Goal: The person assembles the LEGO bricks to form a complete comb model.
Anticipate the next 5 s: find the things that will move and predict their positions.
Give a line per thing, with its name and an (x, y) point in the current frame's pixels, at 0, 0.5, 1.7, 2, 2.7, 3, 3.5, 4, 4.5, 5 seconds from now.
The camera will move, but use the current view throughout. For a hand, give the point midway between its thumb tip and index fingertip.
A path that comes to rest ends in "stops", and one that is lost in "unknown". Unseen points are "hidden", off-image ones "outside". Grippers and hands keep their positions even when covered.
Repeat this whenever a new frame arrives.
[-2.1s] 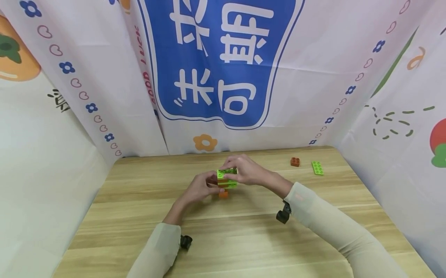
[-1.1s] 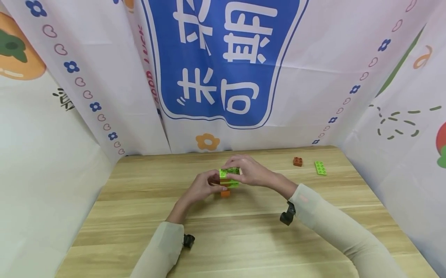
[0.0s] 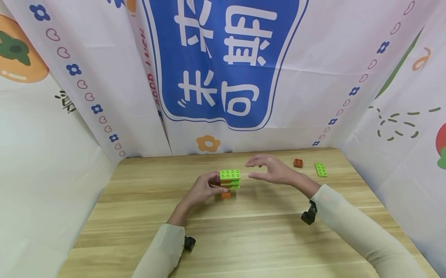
right hand: (241, 172) (253, 172) (276, 167) (280, 166) (288, 163) (289, 164) (290, 165) (291, 167) (290, 168) (288, 169)

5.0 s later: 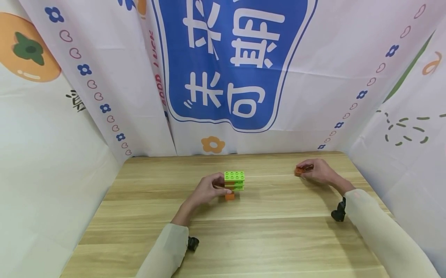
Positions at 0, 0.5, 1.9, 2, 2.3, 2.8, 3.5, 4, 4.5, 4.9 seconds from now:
small orange LEGO brick: (298, 171) (292, 171) (274, 171) (272, 171) (269, 171) (260, 170) (249, 172) (240, 172) (234, 173) (231, 173)
right hand: (293, 172) (285, 171) (267, 172) (265, 172) (262, 172) (253, 171) (242, 173) (233, 173) (226, 174) (224, 174)

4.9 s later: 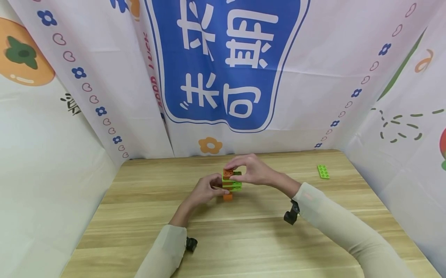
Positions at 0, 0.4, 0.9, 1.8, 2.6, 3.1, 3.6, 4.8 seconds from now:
right hand: (221, 174) (220, 174) (219, 173) (218, 174) (219, 174) (227, 173) (242, 174) (274, 172)

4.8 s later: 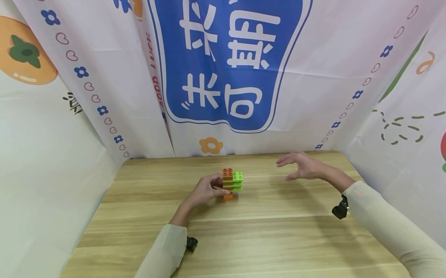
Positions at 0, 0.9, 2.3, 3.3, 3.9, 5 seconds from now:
flat lime green LEGO plate: (325, 173) (325, 173) (323, 173) (321, 177) (319, 178) (315, 178)
right hand: (275, 173) (296, 172) (312, 176) (313, 179) (310, 181) (305, 180)

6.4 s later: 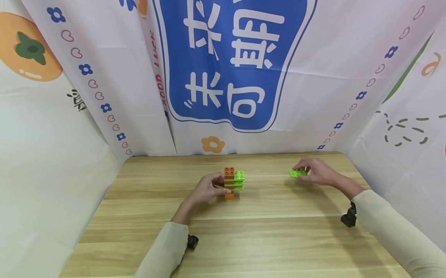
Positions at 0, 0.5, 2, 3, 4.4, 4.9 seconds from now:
flat lime green LEGO plate: (299, 172) (291, 168) (260, 162) (243, 165) (234, 169) (234, 169)
right hand: (289, 174) (281, 171) (250, 165) (232, 168) (223, 172) (222, 171)

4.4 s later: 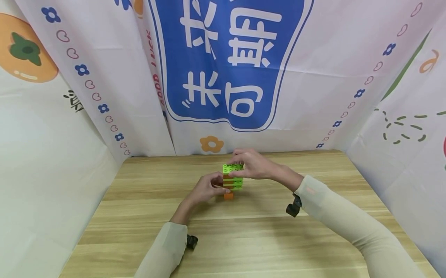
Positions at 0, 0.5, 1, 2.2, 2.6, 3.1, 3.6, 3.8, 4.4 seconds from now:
orange and green LEGO comb assembly: (231, 184) (232, 183) (231, 183) (231, 183) (231, 183) (231, 181) (231, 179) (231, 177) (231, 174)
small orange LEGO brick: (227, 176) (227, 176) (227, 176) (228, 176) (228, 176) (228, 173) (228, 169) (228, 167) (228, 161)
flat lime green LEGO plate: (233, 168) (233, 168) (233, 168) (233, 169) (233, 168) (233, 166) (233, 162) (233, 160) (233, 155)
left hand: (223, 186) (223, 186) (223, 186) (223, 186) (223, 186) (224, 184) (223, 181) (223, 179) (223, 173)
right hand: (222, 171) (221, 171) (221, 171) (221, 170) (221, 170) (228, 170) (231, 170) (231, 169) (231, 165)

